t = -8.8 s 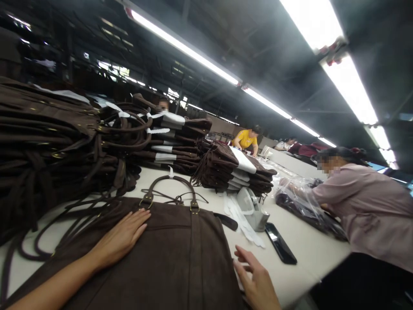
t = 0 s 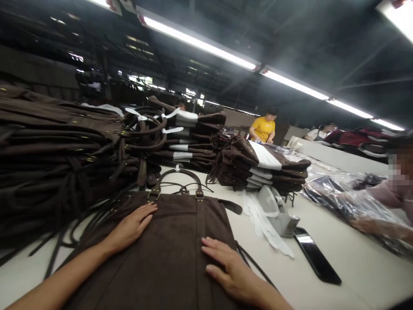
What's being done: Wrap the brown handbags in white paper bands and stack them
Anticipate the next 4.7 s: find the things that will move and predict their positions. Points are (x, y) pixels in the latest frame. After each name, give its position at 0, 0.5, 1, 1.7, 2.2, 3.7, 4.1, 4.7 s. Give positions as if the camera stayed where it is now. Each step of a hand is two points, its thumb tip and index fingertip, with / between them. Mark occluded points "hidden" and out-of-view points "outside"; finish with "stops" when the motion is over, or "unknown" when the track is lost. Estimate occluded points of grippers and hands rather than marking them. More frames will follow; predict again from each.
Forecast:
brown suede handbag: (166, 257) (166, 265) (167, 263) (160, 271) (160, 278) (125, 277) (144, 298) (146, 307)
left hand: (152, 216)/(157, 209) (139, 206)/(145, 199) (123, 205)/(119, 206) (116, 206)/(110, 217) (79, 244)/(77, 250) outside outside outside
right hand: (208, 269)/(201, 247) (217, 206)/(222, 213) (220, 207)/(220, 214) (207, 205)/(207, 192) (197, 224)/(198, 210) outside/(56, 290) (29, 279)/(26, 259) outside

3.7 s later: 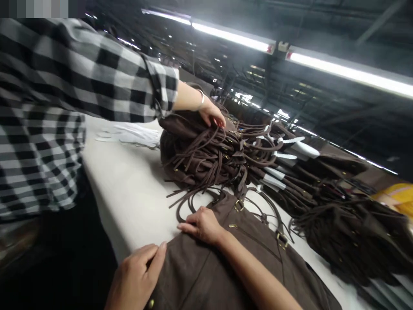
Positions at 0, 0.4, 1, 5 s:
brown suede handbag: (232, 271) (234, 304) outside (259, 281)
left hand: (162, 247)/(154, 271) (169, 245)/(174, 226) outside (220, 283)/(228, 289)
right hand: (177, 230)/(190, 232) (187, 214)/(188, 201) outside outside

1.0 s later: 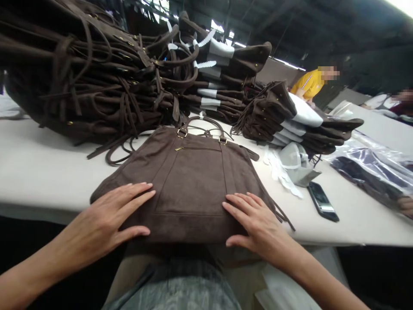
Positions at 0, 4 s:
brown suede handbag: (192, 185) (193, 165)
left hand: (146, 230)/(155, 194) (160, 180)/(170, 179)
right hand: (226, 243)/(223, 207) (229, 191)/(227, 187)

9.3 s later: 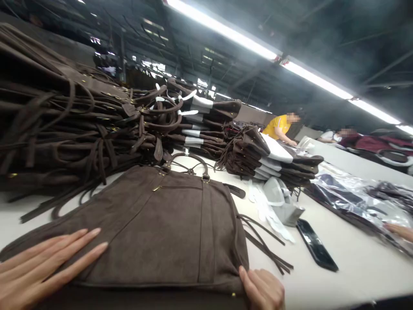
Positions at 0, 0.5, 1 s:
brown suede handbag: (165, 232) (167, 228) (175, 230)
right hand: (253, 277)/(242, 269) (255, 278)/(244, 285) (258, 269)/(237, 258)

